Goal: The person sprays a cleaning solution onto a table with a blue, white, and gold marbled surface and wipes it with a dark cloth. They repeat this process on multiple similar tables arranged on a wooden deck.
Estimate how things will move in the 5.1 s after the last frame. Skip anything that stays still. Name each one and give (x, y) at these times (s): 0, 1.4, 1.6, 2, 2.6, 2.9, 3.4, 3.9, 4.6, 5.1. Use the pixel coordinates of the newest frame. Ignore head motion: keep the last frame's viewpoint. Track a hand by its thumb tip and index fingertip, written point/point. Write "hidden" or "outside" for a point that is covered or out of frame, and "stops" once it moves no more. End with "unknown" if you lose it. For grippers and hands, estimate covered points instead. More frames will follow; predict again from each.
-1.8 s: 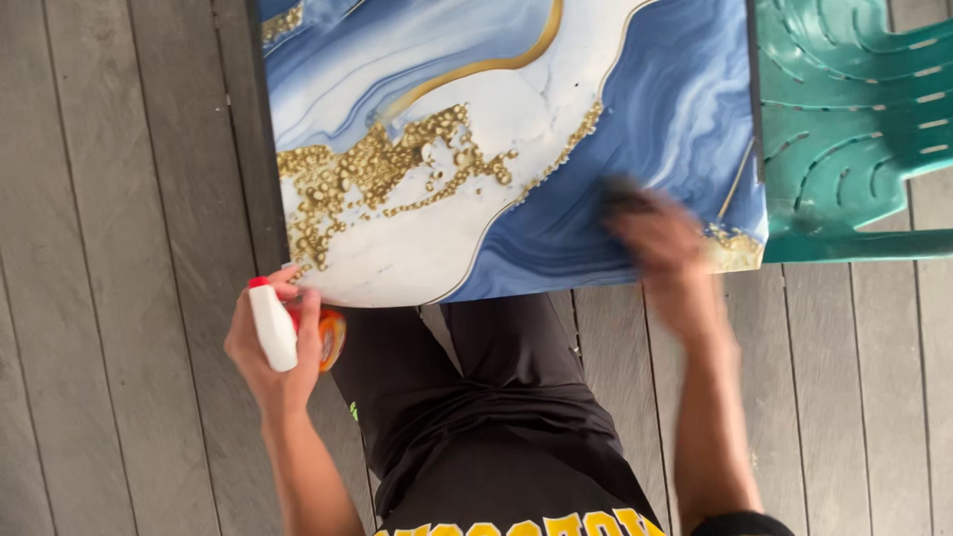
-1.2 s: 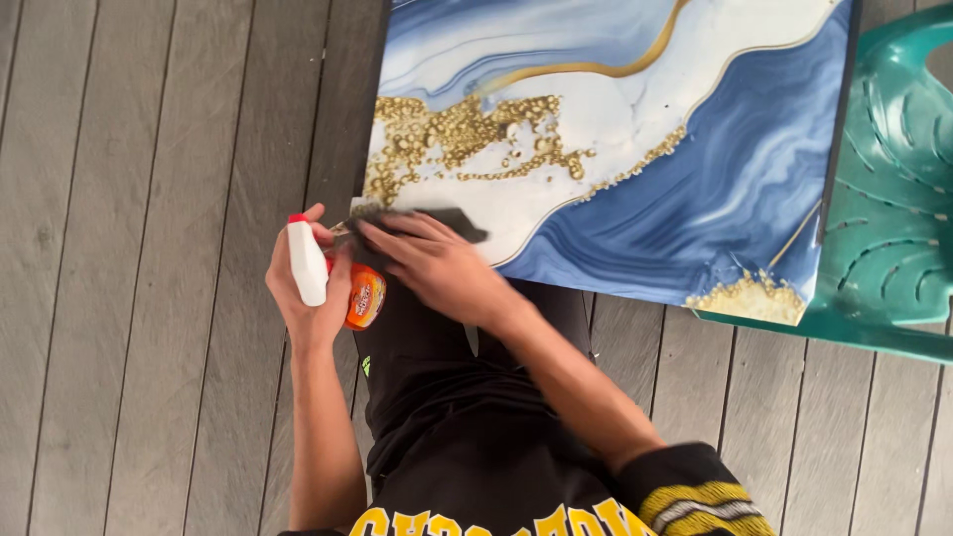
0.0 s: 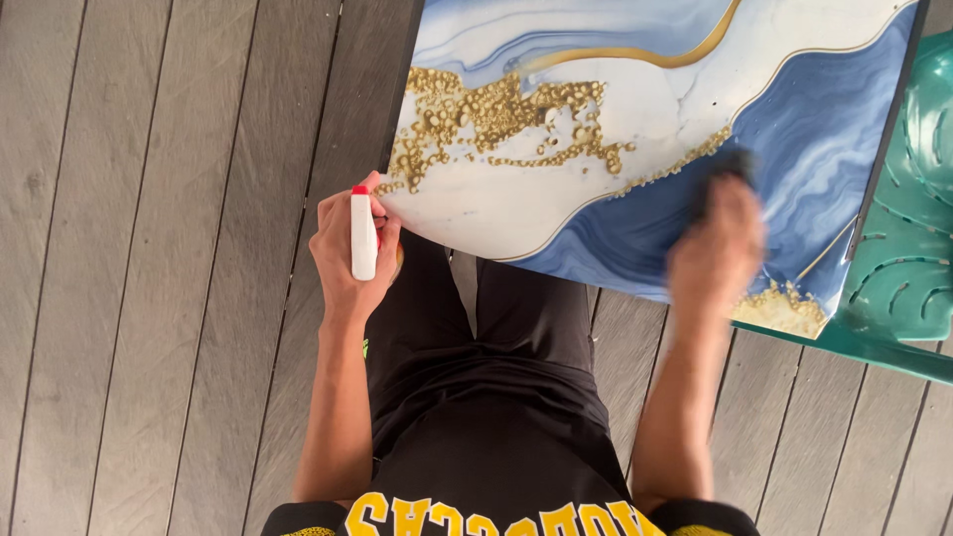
dark cloth: (724, 179) (691, 164) (581, 101) (695, 203) (453, 194) (719, 221) (531, 195) (560, 177) (610, 183) (449, 145)
left hand: (392, 221)/(382, 197) (387, 215)/(374, 205) (389, 221)/(374, 213) (400, 227)/(387, 210) (406, 224)/(389, 211) (404, 228)/(389, 216) (402, 226)/(388, 224) (402, 219)/(386, 216) (404, 213)/(381, 173) (396, 208)/(373, 205)
right hand: (700, 220)/(703, 178) (699, 196)/(676, 164) (589, 161)/(572, 110) (706, 244)/(684, 209) (461, 239)/(429, 202) (718, 268)/(704, 224) (540, 232)/(514, 205) (581, 217)/(545, 197) (629, 209)/(598, 207) (466, 181)/(432, 170)

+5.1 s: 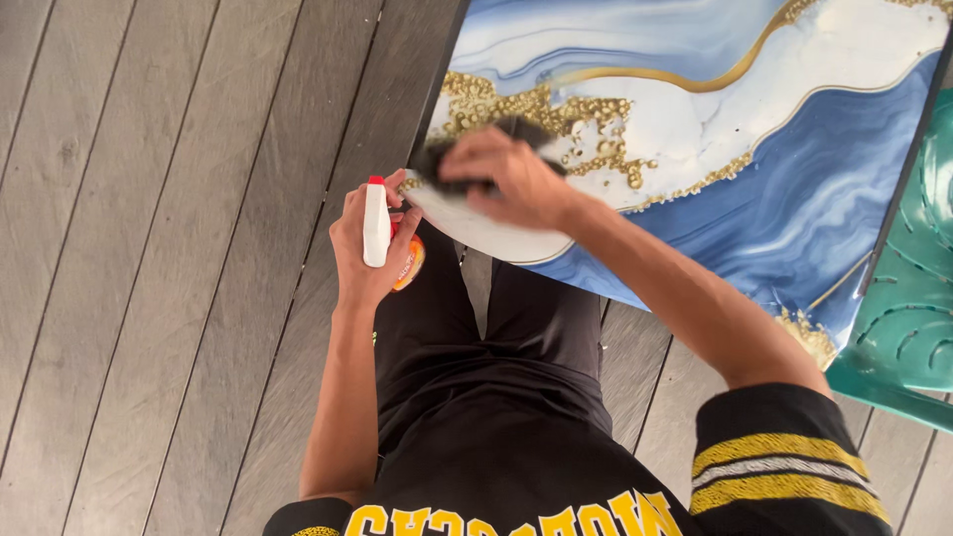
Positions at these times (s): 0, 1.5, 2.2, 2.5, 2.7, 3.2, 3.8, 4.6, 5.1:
orange spray bottle with white and red trigger head: (387, 237) (424, 289) (452, 340) (489, 339) (510, 320) (558, 270) (478, 249) (399, 254) (390, 234)
dark cloth: (474, 155) (796, 247) (576, 223) (876, 293) (864, 261) (711, 241) (597, 46) (789, 8) (739, 142)
left hand: (417, 209)/(396, 205) (465, 260)/(449, 256) (497, 322)/(486, 315) (534, 318)/(520, 314) (564, 296)/(547, 298) (617, 250)/(613, 248) (531, 224)/(524, 215) (434, 233)/(432, 221) (422, 218)/(420, 207)
right hand: (486, 191)/(455, 177) (787, 268)/(789, 241) (584, 270)/(559, 232) (850, 313)/(868, 279) (826, 266)/(853, 230) (701, 278)/(692, 244) (586, 75)/(571, 33) (770, 34)/outside (756, 181)/(733, 153)

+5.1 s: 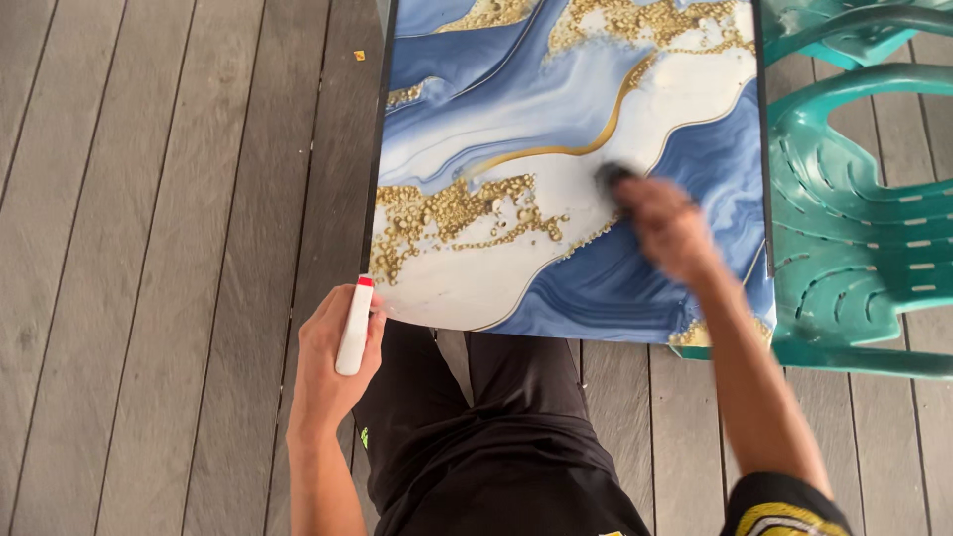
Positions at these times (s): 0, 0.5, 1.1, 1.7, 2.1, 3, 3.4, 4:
orange spray bottle with white and red trigger head: (354, 329) (361, 333) (358, 303) (348, 290) (345, 284) (355, 211) (352, 220) (352, 223)
dark cloth: (619, 185) (463, 173) (713, 98) (472, 223) (472, 259) (434, 93) outside outside
left hand: (379, 308)/(375, 300) (384, 316)/(381, 301) (375, 295)/(371, 271) (369, 276)/(363, 267) (367, 264)/(360, 255) (381, 212)/(369, 205) stops
right hand: (643, 210)/(618, 194) (482, 198)/(447, 173) (697, 105)/(696, 69) (487, 243)/(458, 234) (498, 264)/(457, 262) (472, 104)/(438, 103) (432, 3)/outside (457, 13)/outside

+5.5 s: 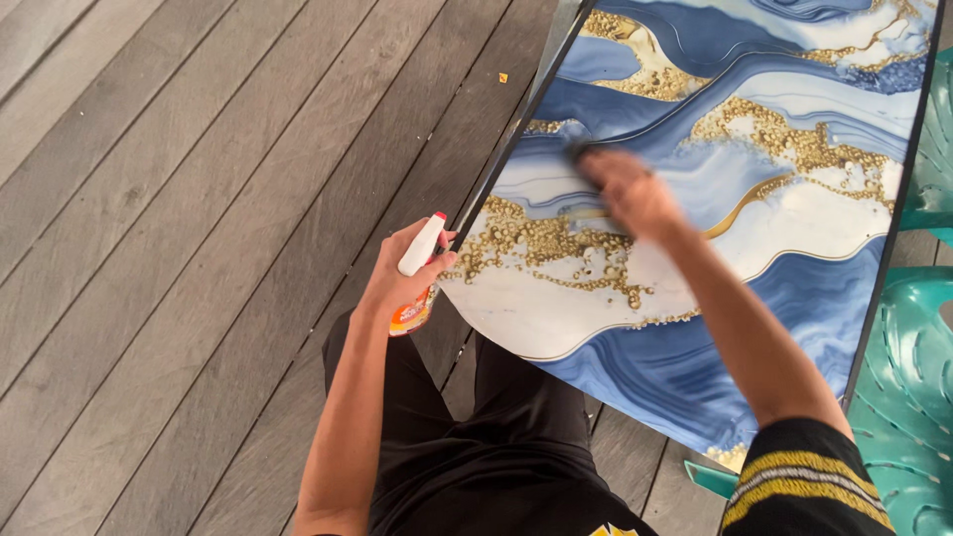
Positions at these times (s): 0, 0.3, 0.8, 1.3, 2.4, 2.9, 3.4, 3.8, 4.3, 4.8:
orange spray bottle with white and red trigger head: (417, 272) (410, 276) (408, 269) (405, 274) (416, 270) (423, 265) (423, 266) (422, 271) (421, 270) (437, 248)
dark cloth: (590, 164) (510, 186) (655, 150) (680, 173) (527, 179) (673, 115) (599, 164) (501, 269) (507, 213) (569, 172)
left hand: (453, 255)/(439, 249) (448, 255)/(434, 250) (442, 257)/(429, 254) (444, 256)/(429, 255) (452, 249)/(438, 252) (459, 243)/(446, 247) (459, 243)/(445, 248) (459, 246)/(445, 249) (458, 246)/(449, 246) (463, 248)/(453, 227)
right hand: (604, 188)/(585, 169) (529, 205)/(501, 178) (648, 175)/(648, 130) (681, 185)/(681, 147) (563, 224)/(541, 190) (666, 141)/(651, 106) (624, 193)/(593, 173) (539, 281)/(502, 268) (543, 238)/(516, 217) (591, 197)/(568, 178)

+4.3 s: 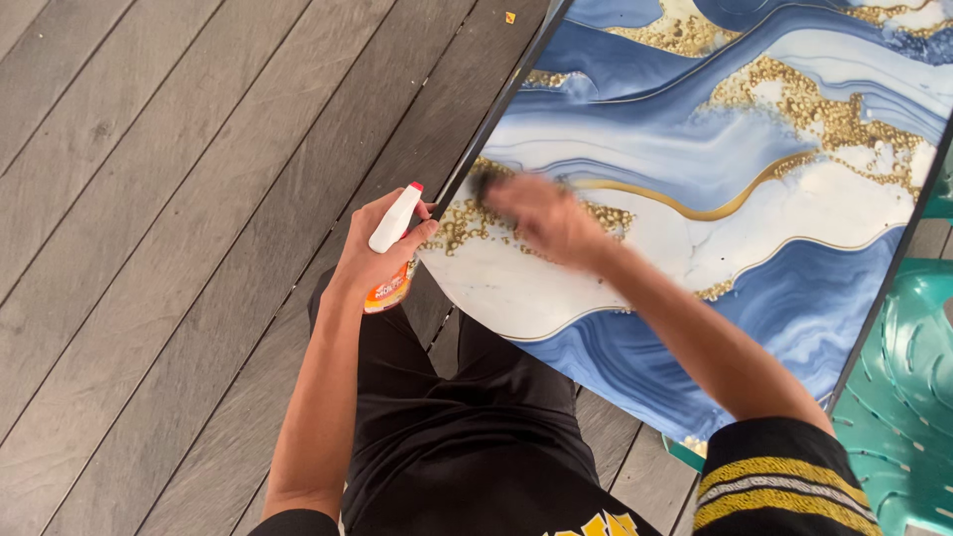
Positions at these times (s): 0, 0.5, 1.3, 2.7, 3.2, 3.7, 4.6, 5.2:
orange spray bottle with white and red trigger head: (392, 249) (408, 228) (458, 299) (397, 290) (395, 296) (386, 303) (391, 274) (388, 271)
dark cloth: (493, 186) (565, 144) (708, 103) (599, 64) (653, 71) (577, 122) (536, 59) (601, 36)
left hand: (434, 223)/(423, 223) (438, 228)/(427, 205) (462, 305)/(470, 275) (417, 289)/(419, 252) (418, 293)/(420, 260) (410, 300)/(413, 269) (413, 273)/(414, 240) (414, 265)/(411, 244)
right hand: (531, 216)/(502, 192) (587, 174)/(563, 150) (702, 131)/(697, 95) (604, 109)/(587, 71) (643, 105)/(630, 74) (597, 157)/(573, 138) (550, 102)/(528, 65) (583, 77)/(577, 29)

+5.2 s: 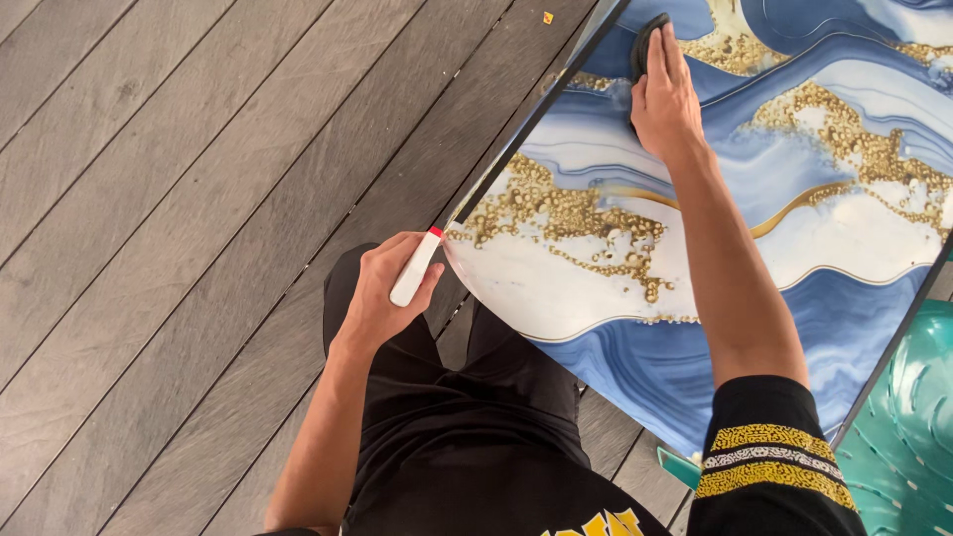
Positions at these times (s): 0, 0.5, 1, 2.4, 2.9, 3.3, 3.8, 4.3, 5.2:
dark cloth: (648, 52) (527, 213) (482, 213) (542, 156) (569, 168) (552, 165) (530, 177) (558, 165) (597, 160)
right hand: (624, 91)/(623, 42) (571, 244)/(544, 223) (533, 239)/(498, 216) (569, 212)/(550, 176) (606, 194)/(576, 170) (600, 174)/(568, 160) (569, 179)/(537, 173) (587, 165)/(558, 157) (616, 175)/(586, 162)

